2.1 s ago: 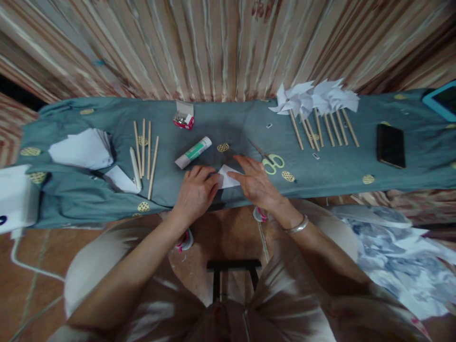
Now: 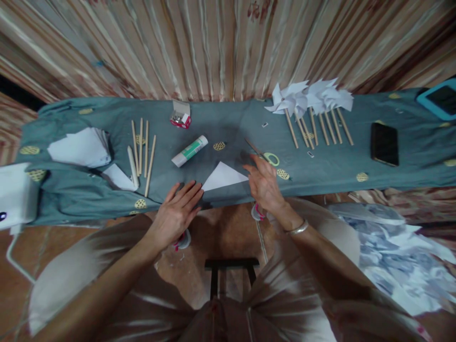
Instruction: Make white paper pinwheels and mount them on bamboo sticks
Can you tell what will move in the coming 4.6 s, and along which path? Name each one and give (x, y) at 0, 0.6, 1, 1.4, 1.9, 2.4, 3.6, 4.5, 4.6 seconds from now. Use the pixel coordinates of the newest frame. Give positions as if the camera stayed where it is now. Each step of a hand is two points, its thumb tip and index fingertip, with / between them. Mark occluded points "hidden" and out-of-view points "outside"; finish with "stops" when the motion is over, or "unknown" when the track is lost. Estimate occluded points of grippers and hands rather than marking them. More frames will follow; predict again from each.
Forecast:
white paper square: (224, 177) (221, 177) (217, 160) (219, 152) (219, 141) (199, 126) (205, 129) stops
green-handled scissors: (263, 156) (263, 156) (263, 156) (260, 153) (256, 152) (237, 149) (226, 161) stops
left hand: (199, 207)/(205, 192) (201, 192)/(205, 188) (210, 162)/(212, 174) (216, 157)/(212, 162) (213, 144)/(210, 151) (194, 128)/(194, 133) (199, 131)/(199, 136) (203, 133)/(202, 139) (203, 133)/(201, 139)
right hand: (251, 176)/(242, 167) (235, 175)/(231, 173) (235, 164)/(227, 161) (262, 149)/(258, 145) (258, 159)/(256, 154) (240, 157)/(233, 153) (229, 175)/(223, 168) stops

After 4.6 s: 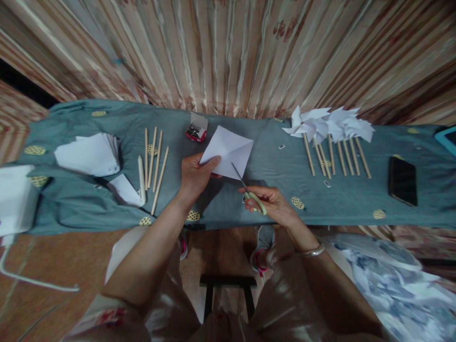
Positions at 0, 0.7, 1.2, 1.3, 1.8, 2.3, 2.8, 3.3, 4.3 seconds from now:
white paper square: (227, 152) (229, 154) (230, 156) (230, 156) (231, 156) (230, 156) (229, 154) (242, 169) (239, 160)
green-handled scissors: (247, 190) (247, 190) (247, 190) (247, 190) (247, 190) (247, 190) (258, 194) (287, 170) (267, 168)
left hand: (224, 155)/(220, 159) (225, 158)/(222, 160) (226, 159)/(223, 161) (226, 159)/(223, 161) (225, 160)/(224, 160) (226, 160)/(223, 161) (225, 158)/(221, 161) (235, 172)/(230, 173) (253, 178)/(246, 174)
right hand: (245, 202)/(239, 192) (245, 202)/(239, 193) (245, 201)/(240, 192) (245, 201)/(240, 192) (244, 202)/(239, 192) (243, 202)/(239, 192) (258, 208)/(250, 199) (285, 176)/(275, 170) (251, 173)/(256, 166)

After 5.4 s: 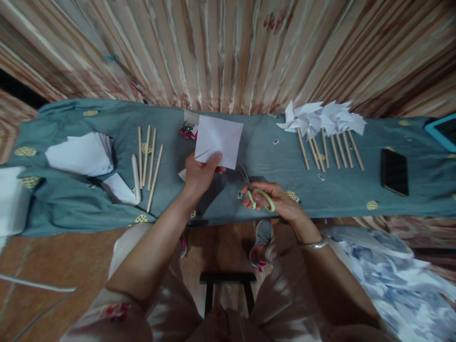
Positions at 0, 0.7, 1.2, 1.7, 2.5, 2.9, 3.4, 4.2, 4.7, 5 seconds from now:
white paper square: (218, 142) (224, 146) (224, 146) (224, 147) (226, 149) (227, 150) (228, 152) stops
left hand: (222, 153)/(217, 156) (228, 157)/(223, 160) (228, 158)/(222, 159) (229, 158)/(223, 160) (230, 161)/(225, 161) (230, 161)/(225, 162) (231, 163)/(226, 163) (233, 165)/(228, 165) stops

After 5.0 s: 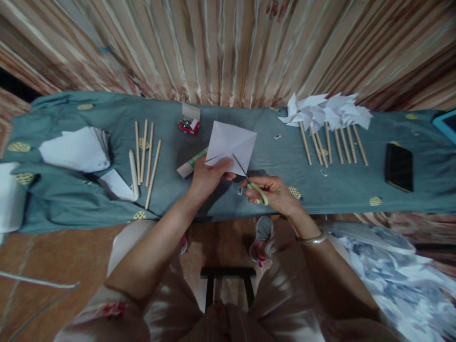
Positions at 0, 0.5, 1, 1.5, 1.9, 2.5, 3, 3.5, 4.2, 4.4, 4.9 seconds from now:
white paper square: (231, 147) (231, 147) (230, 147) (222, 142) (227, 139) (249, 166) (247, 152) (236, 153) (220, 140) (222, 141) (224, 143)
green-handled scissors: (250, 183) (250, 183) (250, 183) (253, 184) (267, 174) (284, 158) (281, 157) (268, 160) (253, 185) stops
left hand: (234, 161)/(229, 162) (234, 160)/(229, 161) (233, 161)/(228, 162) (226, 153)/(221, 155) (224, 153)/(217, 161) (240, 173)/(239, 168) (227, 148)/(237, 151) (227, 155)/(231, 151) (212, 144)/(217, 144) (215, 145)/(220, 145) (214, 148)/(221, 142)
right hand: (243, 195)/(242, 190) (244, 194)/(242, 189) (243, 195)/(241, 189) (248, 196)/(245, 193) (269, 179)/(257, 180) (270, 166)/(270, 159) (263, 163)/(270, 158) (249, 167)/(258, 160) (254, 193)/(243, 193) (250, 194)/(244, 195) (250, 194)/(245, 196)

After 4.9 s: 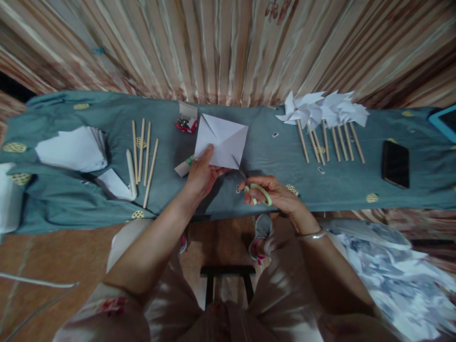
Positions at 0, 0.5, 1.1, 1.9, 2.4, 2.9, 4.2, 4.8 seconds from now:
left hand: (212, 146)/(218, 141) (212, 147)/(218, 145) (214, 146)/(216, 143) (215, 150)/(221, 147) (219, 149)/(222, 149) stops

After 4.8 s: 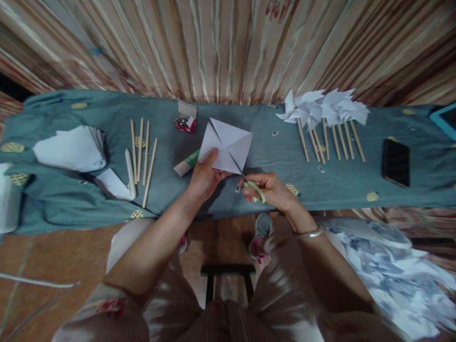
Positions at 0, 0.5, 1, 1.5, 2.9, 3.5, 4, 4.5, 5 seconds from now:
white paper square: (225, 146) (217, 141) (235, 156) (240, 164) (214, 138) (221, 141) stops
green-handled scissors: (247, 181) (252, 185) (280, 156) (274, 158) (250, 180) stops
left hand: (219, 148)/(222, 148) (209, 145)/(213, 140) (231, 155)/(229, 154) (236, 161)/(235, 158) (221, 149)/(215, 148) (227, 152)/(221, 151) stops
right hand: (240, 193)/(239, 189) (248, 197)/(245, 194) (269, 161)/(267, 159) (258, 167)/(263, 160) (247, 189)/(243, 190) (243, 189)/(241, 193) (244, 189)/(242, 192) (242, 192)/(242, 193) (240, 193)/(242, 193)

